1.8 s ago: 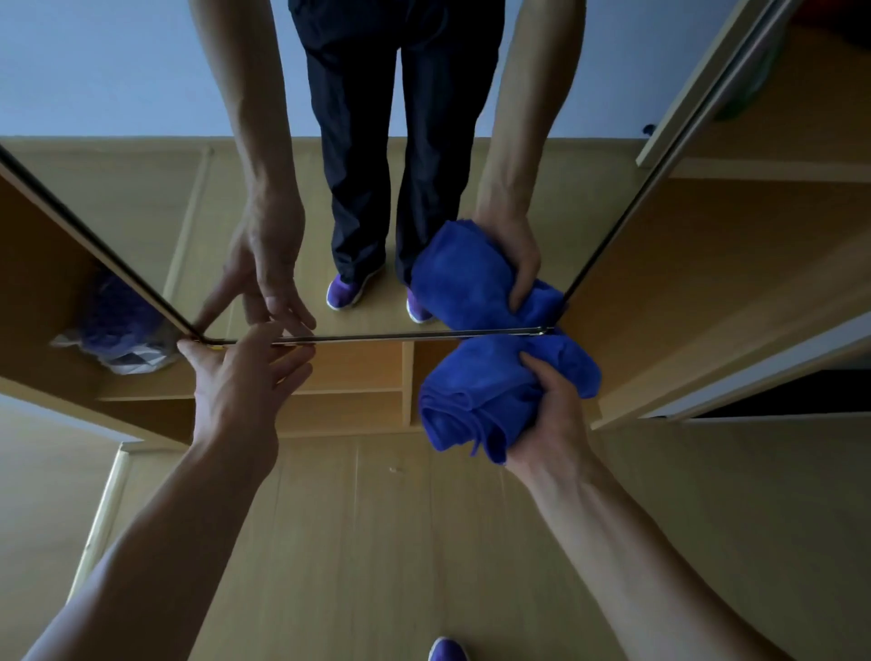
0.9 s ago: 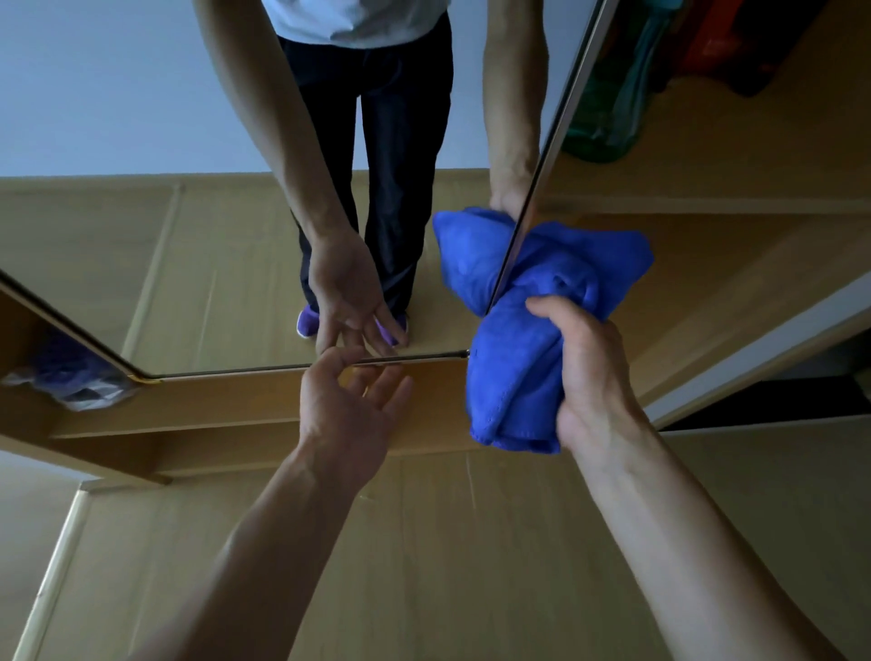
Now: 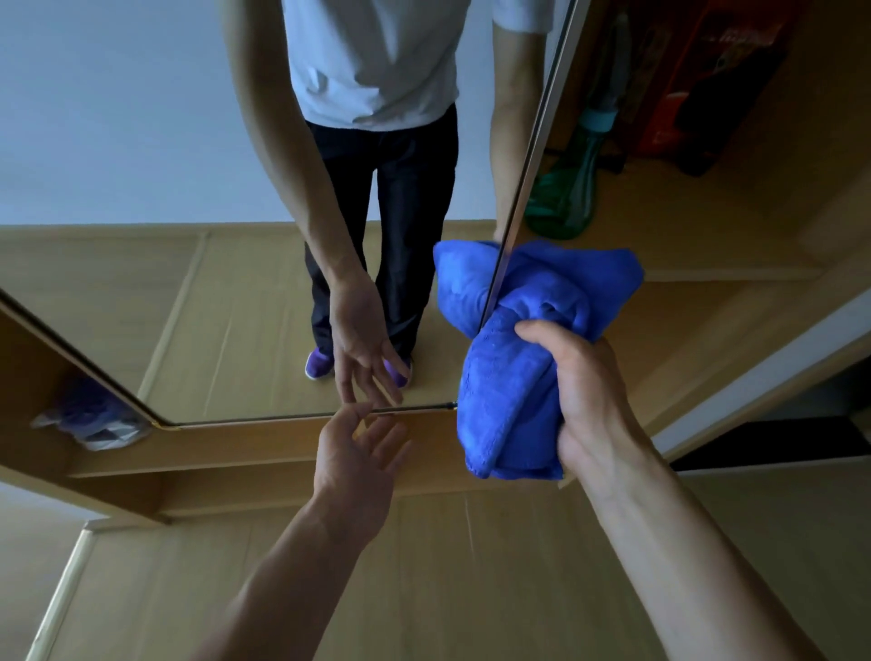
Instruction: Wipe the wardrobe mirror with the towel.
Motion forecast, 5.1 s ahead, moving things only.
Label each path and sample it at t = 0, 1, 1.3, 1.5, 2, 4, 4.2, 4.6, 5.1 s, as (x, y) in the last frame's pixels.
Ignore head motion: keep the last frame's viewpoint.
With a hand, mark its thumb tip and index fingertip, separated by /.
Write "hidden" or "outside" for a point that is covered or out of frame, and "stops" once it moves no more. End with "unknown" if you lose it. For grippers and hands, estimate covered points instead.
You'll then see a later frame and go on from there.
blue towel: (528, 354) (616, 168) (570, 274) (585, 242) (692, 13) hidden hidden hidden hidden
left hand: (375, 406)/(385, 401) outside outside outside unknown
right hand: (517, 326)/(515, 325) (608, 97)/(589, 108) (553, 228)/(558, 222) (571, 190)/(581, 177) outside unknown

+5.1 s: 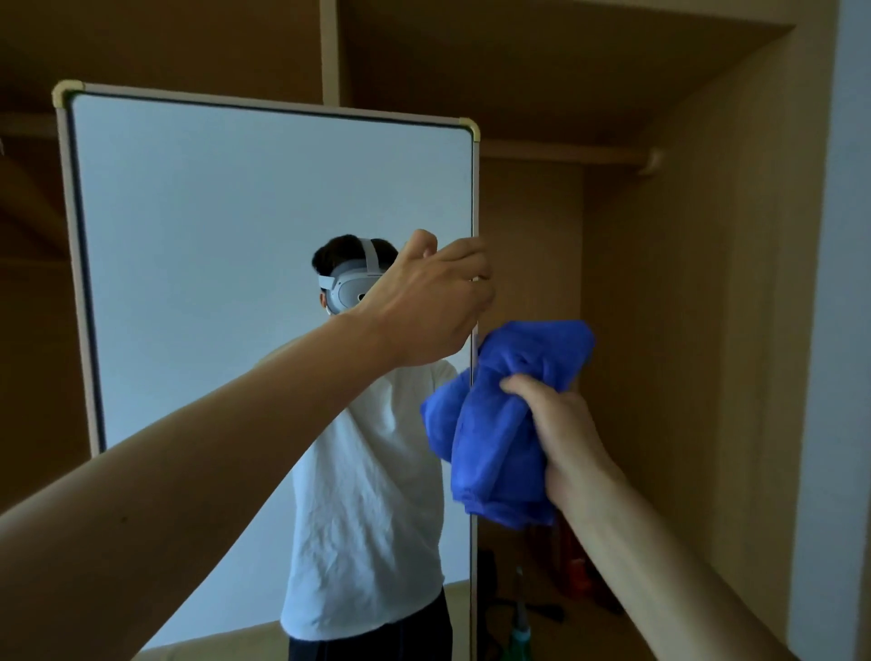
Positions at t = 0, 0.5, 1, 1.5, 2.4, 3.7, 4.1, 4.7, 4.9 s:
blue towel: (509, 418) (517, 387) (519, 311) (517, 191) (522, 114) (261, 94) (389, 112) (161, 102) (236, 102)
framed wardrobe mirror: (279, 382) (281, 371) (290, 351) (287, 336) (285, 318) (296, 328) (295, 333) stops
left hand: (478, 294)/(485, 296) (464, 217)/(485, 171) (421, 150)/(421, 94) (413, 147)/(414, 102) (409, 134)/(416, 95) (117, 94)/(146, 111) (101, 94)/(142, 77) (64, 94)/(107, 83) (55, 90)/(99, 72)
right hand: (506, 383)/(503, 398) (502, 357)/(495, 362) (502, 279)/(491, 291) (503, 155)/(494, 162) (486, 96)/(492, 100) (204, 68)/(230, 60) (346, 84)/(363, 79) (114, 67)/(132, 47) (181, 69)/(200, 53)

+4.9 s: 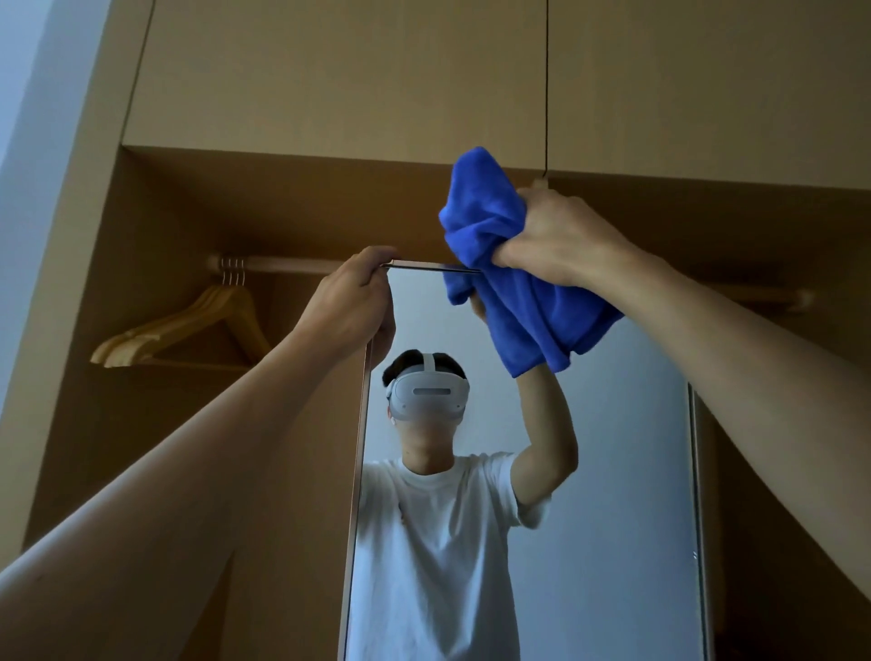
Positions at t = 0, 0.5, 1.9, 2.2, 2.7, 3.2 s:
blue towel: (517, 277) (456, 277) (725, 332) (729, 457) (719, 346) (732, 514)
framed wardrobe mirror: (528, 470) (530, 472) (511, 459) (502, 470) (501, 473) (510, 484)
left hand: (375, 265)/(394, 248) (385, 266)/(396, 251) (637, 289)/(614, 270) stops
right hand: (483, 255)/(496, 243) (443, 253)/(456, 232) (709, 306)/(706, 308) (709, 426)/(720, 429) (707, 323)/(706, 322) (711, 480)/(712, 460)

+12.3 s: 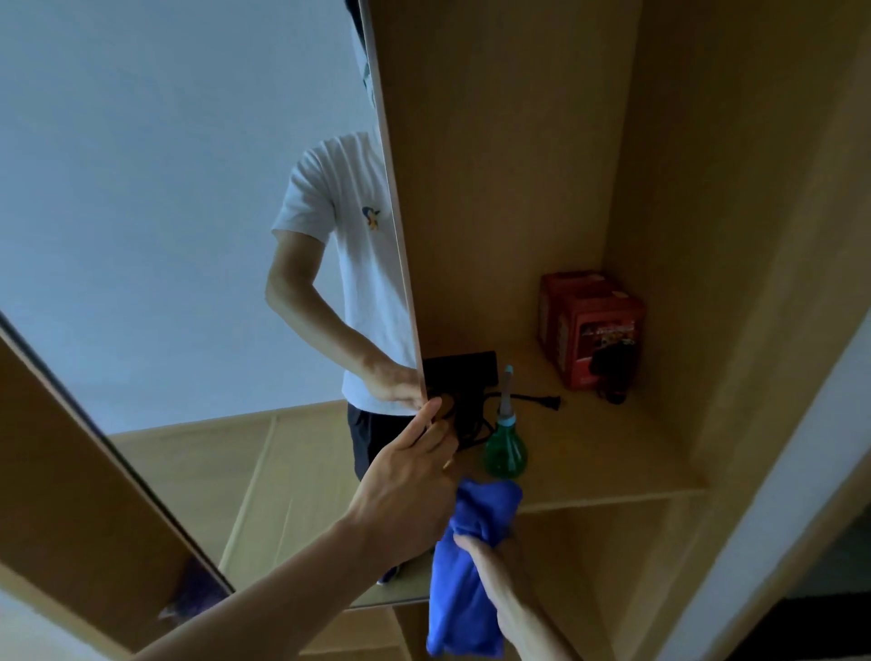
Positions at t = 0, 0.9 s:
framed wardrobe mirror: (238, 286) (146, 247)
left hand: (439, 488)/(434, 465) (341, 392)/(326, 312)

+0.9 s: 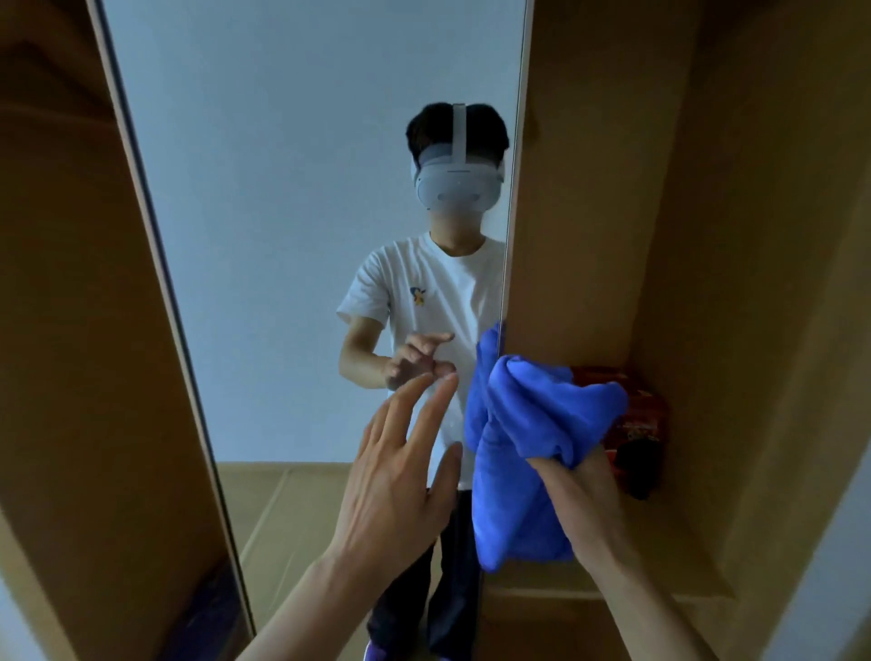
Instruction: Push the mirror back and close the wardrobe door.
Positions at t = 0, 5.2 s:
framed wardrobe mirror: (333, 313) (320, 272)
left hand: (451, 441)/(448, 377) (300, 426)/(310, 398)

